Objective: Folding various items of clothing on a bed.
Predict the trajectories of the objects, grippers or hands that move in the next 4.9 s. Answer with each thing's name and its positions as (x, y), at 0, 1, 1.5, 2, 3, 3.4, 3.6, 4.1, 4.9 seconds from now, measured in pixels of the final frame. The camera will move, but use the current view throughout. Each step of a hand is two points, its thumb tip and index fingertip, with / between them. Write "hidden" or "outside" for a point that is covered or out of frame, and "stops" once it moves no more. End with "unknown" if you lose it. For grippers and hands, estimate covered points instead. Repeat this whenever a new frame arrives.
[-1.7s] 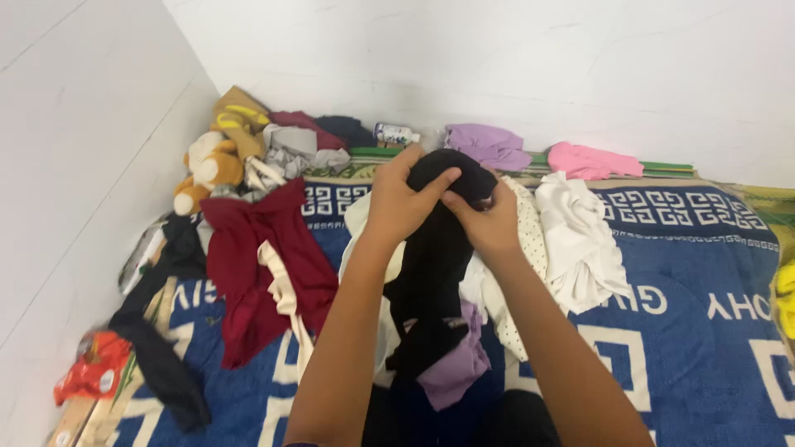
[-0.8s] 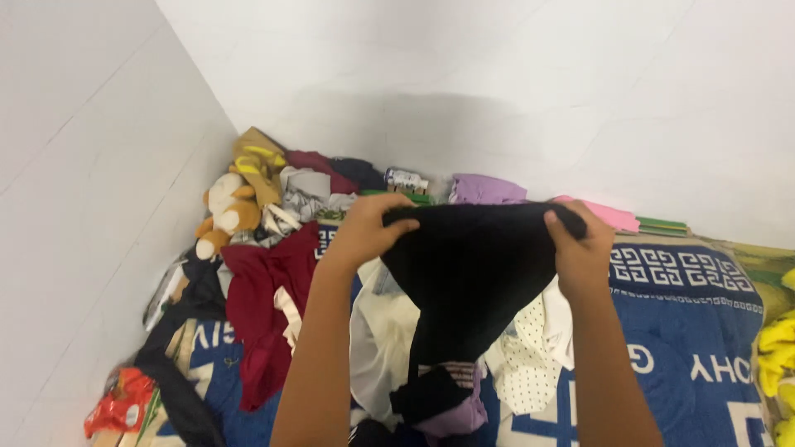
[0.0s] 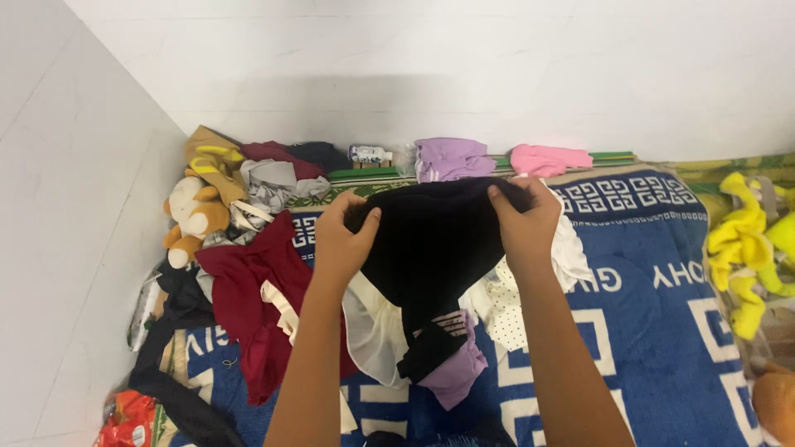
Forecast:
black pants with striped detail: (435, 255) (469, 270) (447, 268) (434, 259) (473, 229) (474, 199) (458, 195) (443, 147) (419, 122)
left hand: (377, 209)/(366, 208) (443, 251)/(451, 219) (429, 205)/(423, 204) (407, 193)/(410, 189) (470, 209)/(462, 220) (474, 215)/(461, 174) (466, 203)/(450, 167) (447, 158)/(440, 127) (439, 142)/(391, 92)
right hand: (494, 189)/(502, 186) (501, 215)/(492, 203) (478, 228)/(491, 220) (423, 267)/(440, 228) (524, 204)/(498, 186) (467, 223)/(476, 185) (463, 217)/(471, 216) (454, 211)/(460, 161) (409, 260)/(418, 235)

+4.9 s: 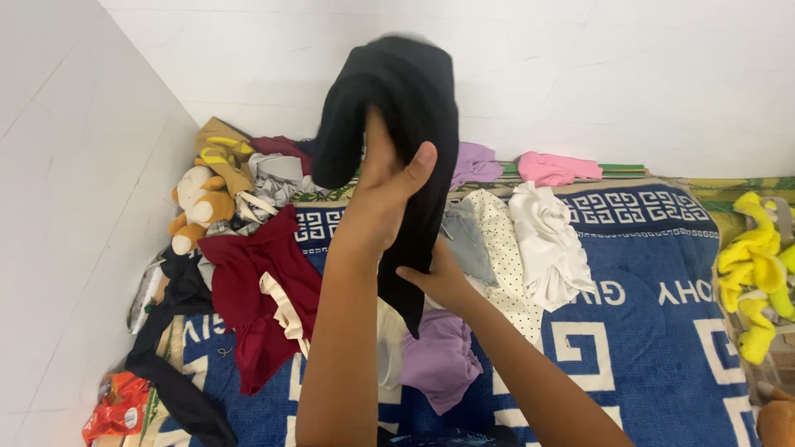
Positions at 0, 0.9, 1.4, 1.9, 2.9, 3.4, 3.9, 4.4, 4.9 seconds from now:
black pants with striped detail: (416, 124) (409, 179) (407, 192) (428, 215) (425, 154) (425, 144) (412, 157) (417, 137) (426, 171)
left hand: (429, 147)/(385, 93) (395, 157)/(379, 113) (397, 170)/(387, 135) (412, 208)/(400, 165) (404, 165)/(381, 102) (417, 158)/(386, 94) (399, 147)/(364, 94) (416, 155)/(397, 99) (409, 156)/(383, 107)
right hand: (404, 264)/(414, 240) (444, 269)/(437, 255) (436, 237)/(426, 225) (436, 231)/(440, 206) (450, 227)/(437, 224) (439, 226)/(435, 227) (445, 240)/(440, 237) (413, 253)/(404, 246) (484, 208)/(473, 200)

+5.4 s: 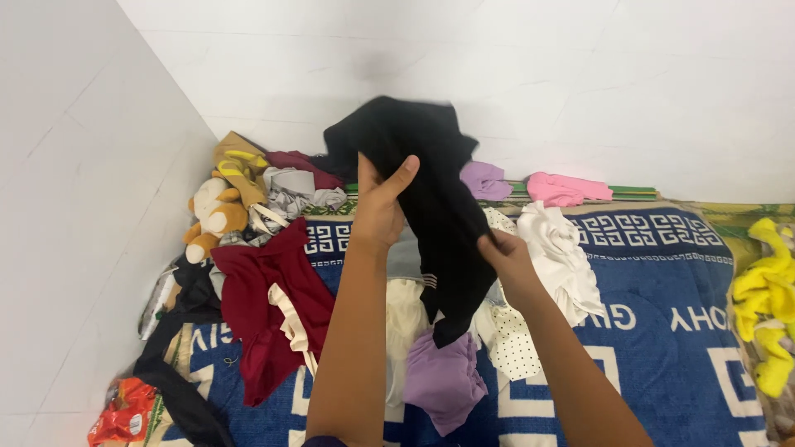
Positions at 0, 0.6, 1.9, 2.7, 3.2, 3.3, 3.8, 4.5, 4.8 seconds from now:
black pants with striped detail: (437, 192) (440, 199) (443, 219) (451, 217) (451, 227) (446, 247) (445, 266) (453, 259) (456, 252)
left hand: (414, 160)/(392, 126) (420, 186)/(425, 161) (437, 228)/(426, 182) (434, 223)/(406, 177) (439, 214)/(433, 172) (438, 216)/(436, 181) (436, 212)/(437, 214) (417, 187)/(427, 189) (425, 193)/(439, 188)
right hand: (483, 238)/(472, 239) (431, 267)/(434, 239) (443, 249)/(458, 211) (488, 222)/(514, 175) (475, 232)/(494, 212) (477, 228)/(485, 219) (478, 221)/(460, 225) (482, 204)/(472, 205) (503, 194)/(488, 195)

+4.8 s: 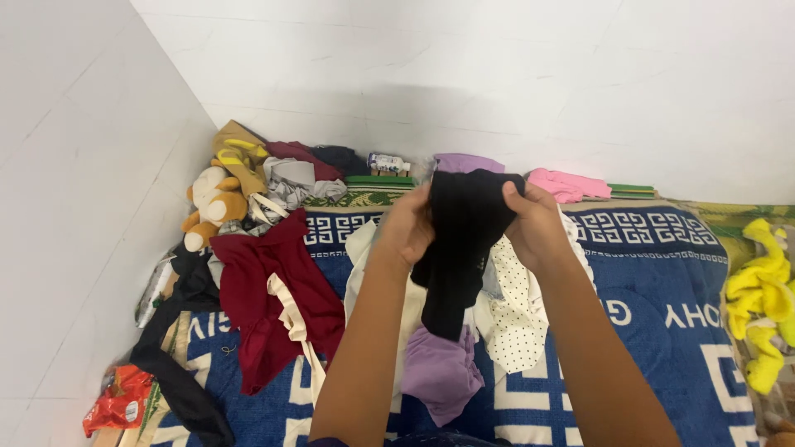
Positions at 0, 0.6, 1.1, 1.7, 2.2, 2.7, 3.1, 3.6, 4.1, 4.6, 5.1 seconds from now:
black pants with striped detail: (460, 242) (462, 240) (460, 248) (460, 245) (435, 252) (488, 244) (504, 244) (463, 293) (463, 278) (474, 276) (502, 311)
left hand: (430, 183)/(444, 178) (439, 216)/(446, 206) (454, 205)/(442, 195) (447, 219)/(457, 191) (438, 212)/(430, 192) (474, 278)/(473, 263) (483, 272)/(477, 254) (460, 278)/(464, 243) (449, 261)/(442, 203) (475, 264)/(495, 222) (434, 268)/(478, 280)
right hand: (508, 184)/(494, 186) (504, 195)/(492, 197) (501, 204)/(497, 199) (492, 231)/(499, 196) (462, 218)/(461, 205) (501, 181)/(493, 173) (562, 163)/(557, 154) (518, 268)/(489, 270) (483, 293)/(504, 248) (480, 273)/(484, 250) (558, 297)/(540, 294)

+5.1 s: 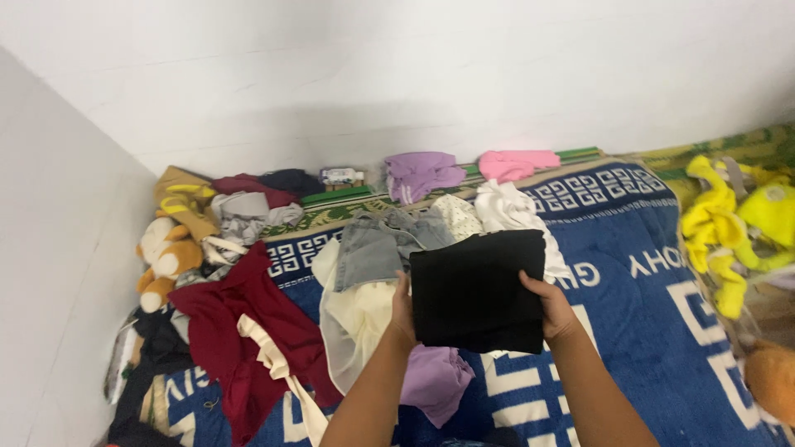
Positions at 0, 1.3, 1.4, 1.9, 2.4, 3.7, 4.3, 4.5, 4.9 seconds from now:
black pants with striped detail: (478, 293) (611, 345) stops
gray denim shorts: (388, 243) (388, 243) (388, 243) (388, 243) (387, 250) (465, 298) (479, 235) (470, 225) (491, 244)
left hand: (399, 268)/(444, 271) (533, 343)/(517, 332) (521, 330)/(508, 317) (445, 269)/(433, 256) (387, 280)/(389, 285) (417, 296)/(427, 245) (421, 260)/(405, 251) (419, 218)/(374, 212) (486, 293)/(482, 290)
right hand: (521, 273)/(505, 273) (624, 408)/(642, 407) (589, 392)/(612, 387) (468, 306)/(471, 288) (438, 276)/(432, 263) (482, 267)/(448, 267) (492, 210)/(478, 202) (488, 208)/(474, 201) (505, 192)/(499, 187)

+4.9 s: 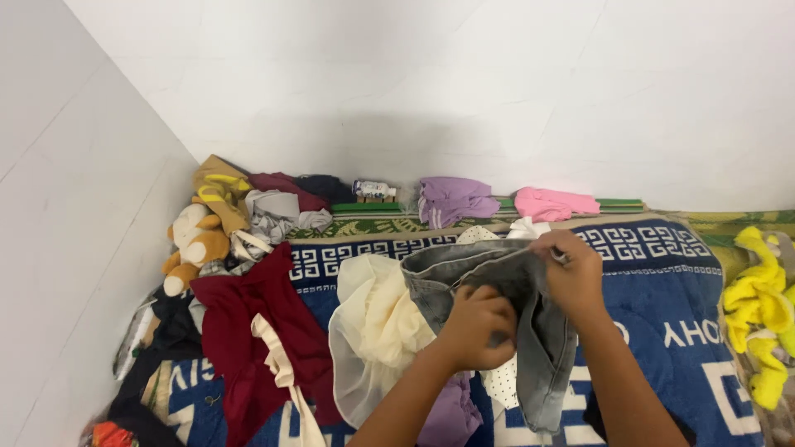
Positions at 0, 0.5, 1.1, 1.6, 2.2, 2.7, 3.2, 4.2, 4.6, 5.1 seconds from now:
gray denim shorts: (512, 292) (487, 298) (456, 315) (468, 297) (463, 304) (500, 310) (462, 306) (492, 333) (470, 311) (472, 293)
left hand: (509, 349)/(505, 345) (439, 325)/(440, 268) (414, 283)/(399, 280) (417, 261)/(419, 274) (451, 285)/(437, 283) (441, 279)/(436, 266) (449, 273)/(442, 251) (463, 308)/(466, 275) (450, 274)/(455, 274) (453, 291)/(422, 235)
right hand: (538, 251)/(533, 246) (522, 288)/(511, 280) (521, 301)/(518, 295) (501, 252)/(511, 260) (466, 280)/(479, 281) (526, 262)/(539, 259) (468, 306)/(482, 308) (547, 277)/(552, 257) (520, 303)/(507, 300) (507, 284)/(531, 249)

